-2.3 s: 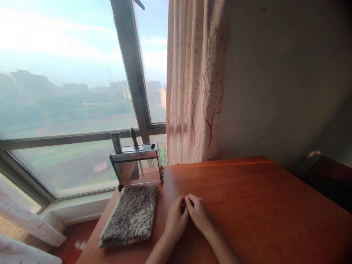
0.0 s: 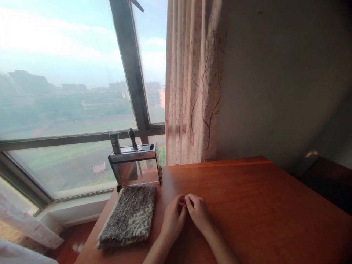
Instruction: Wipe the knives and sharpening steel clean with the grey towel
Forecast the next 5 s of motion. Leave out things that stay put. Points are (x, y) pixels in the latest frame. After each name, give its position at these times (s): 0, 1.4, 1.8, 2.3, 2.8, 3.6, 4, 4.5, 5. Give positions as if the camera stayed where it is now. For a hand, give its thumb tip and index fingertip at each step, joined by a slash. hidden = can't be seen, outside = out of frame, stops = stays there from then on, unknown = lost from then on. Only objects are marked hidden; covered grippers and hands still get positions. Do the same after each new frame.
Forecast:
grey fluffy towel: (129, 216) (160, 218) (182, 218) (179, 219) stops
clear knife holder with metal top: (136, 167) (136, 167) (136, 167) (136, 167) (136, 167) (154, 168) (172, 166) (175, 165) (176, 163)
cleaver with black handle: (123, 164) (123, 164) (123, 164) (123, 164) (123, 164) (142, 165) (161, 162) (165, 161) (166, 161)
left hand: (185, 205)/(188, 199) (152, 205)/(153, 197) (171, 207)/(171, 196) (162, 202)/(160, 191) (114, 166)/(105, 157) (135, 169)/(132, 158) (154, 169)/(151, 155) (158, 168)/(155, 154) (155, 148)/(150, 141)
right hand: (187, 196)/(184, 204) (188, 197)/(184, 196) (193, 197)/(190, 190) (193, 196)/(190, 190) (161, 170)/(161, 157) (173, 168)/(176, 152) (191, 167)/(193, 152) (194, 166)/(197, 152) (199, 193)/(197, 185)

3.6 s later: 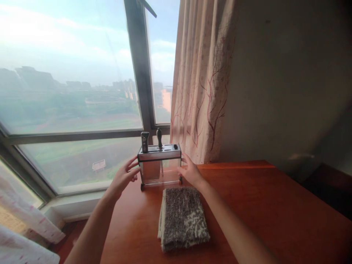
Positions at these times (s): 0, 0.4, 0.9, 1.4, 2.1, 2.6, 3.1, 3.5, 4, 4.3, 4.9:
grey fluffy towel: (183, 219) (183, 219) (183, 219) (183, 219) (183, 219) (183, 219) (183, 219) (183, 219) (183, 219) (185, 220) (192, 210)
clear knife holder with metal top: (160, 166) (177, 165) (181, 164) stops
cleaver with black handle: (150, 163) (168, 161) (171, 160) (171, 161) (172, 159) (172, 130) (167, 134) (165, 152) (162, 176) (166, 185) (170, 189)
left hand: (143, 167)/(139, 156) (161, 167)/(157, 154) (164, 167)/(161, 154) (162, 147)/(157, 140) (176, 131)/(172, 133) (170, 100)/(167, 100) (150, 100)/(148, 102) (138, 126)/(136, 126) (124, 163)/(126, 162) (131, 172)/(131, 172) (139, 184)/(139, 184)
right hand: (179, 168)/(181, 153) (196, 167)/(197, 153) (199, 167)/(201, 153) (202, 194)/(201, 185) (203, 194)/(199, 190) (203, 194)/(198, 190) (203, 194)/(198, 190) (201, 192)/(197, 190) (192, 205)/(192, 194) (195, 202)/(191, 199) (204, 189)/(190, 194)

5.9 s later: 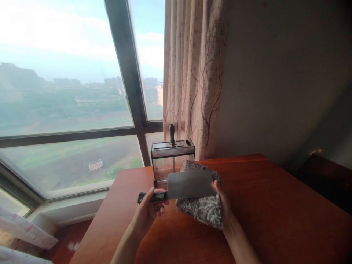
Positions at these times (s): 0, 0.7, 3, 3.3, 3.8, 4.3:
grey fluffy towel: (201, 199) (195, 201) hidden (189, 202) (198, 199) (187, 204)
cleaver with black handle: (183, 186) (188, 184) (193, 192) (196, 199) (190, 193) (193, 196)
left hand: (156, 190)/(165, 193) (159, 192)/(169, 193) (162, 190)/(170, 196) (164, 193)/(168, 199) (159, 190)/(165, 195) (161, 192)/(166, 197)
right hand: (214, 180)/(200, 177) (206, 186)/(199, 186) unknown

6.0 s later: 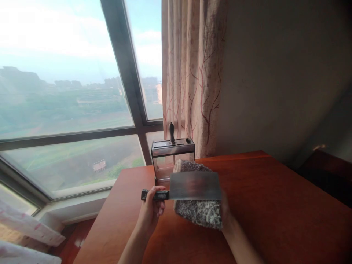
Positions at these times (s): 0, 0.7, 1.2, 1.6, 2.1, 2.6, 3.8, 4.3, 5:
grey fluffy towel: (198, 199) (214, 186) (234, 174) (200, 181) (200, 181) (207, 178) (186, 192) (194, 185) (198, 182)
cleaver with black handle: (187, 187) (188, 183) (183, 182) (179, 182) (175, 192) (184, 181) (157, 199) (166, 194) (176, 180)
left hand: (157, 188)/(164, 190) (163, 190)/(169, 188) (161, 188)/(166, 186) (165, 190)/(172, 185) (168, 193)/(174, 187) (166, 192)/(172, 187) (167, 192)/(172, 185) (164, 190)/(173, 185) (162, 190)/(171, 184)
right hand: (213, 181)/(203, 180) (215, 179)/(209, 172) (227, 178)/(231, 172) (193, 196)/(191, 178) (194, 197)/(192, 178) (200, 189)/(202, 173) (183, 213)/(175, 191) (191, 199)/(183, 182) (195, 198)/(188, 180)

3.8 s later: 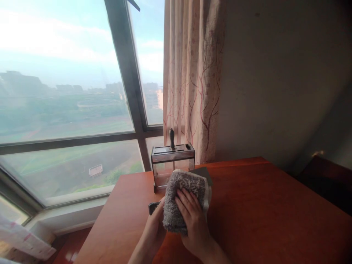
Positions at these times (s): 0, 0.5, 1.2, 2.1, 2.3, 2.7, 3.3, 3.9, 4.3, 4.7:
grey fluffy towel: (186, 200) (194, 193) (198, 190) (186, 198) (204, 187) (214, 185) (194, 194) (215, 185) (187, 197) (201, 188)
cleaver with black handle: (156, 207) (166, 202) (176, 187) (162, 202) (179, 186) (188, 190) (166, 210) (189, 191) (158, 208) (179, 189)
left hand: (166, 200)/(172, 192) (164, 197)/(172, 192) (162, 197)/(171, 192) (162, 198)/(169, 191) (162, 199)/(170, 192) (169, 203)/(176, 196) (175, 207)/(178, 198) (171, 204)/(176, 196) (168, 200)/(172, 192) (167, 200)/(173, 194)
right hand: (183, 223)/(175, 199) (191, 208)/(184, 189) (195, 206)/(188, 187) (185, 219)/(176, 198) (200, 203)/(195, 184) (210, 195)/(209, 178) (193, 212)/(182, 192) (210, 195)/(210, 177) (188, 217)/(177, 196) (198, 204)/(192, 184)

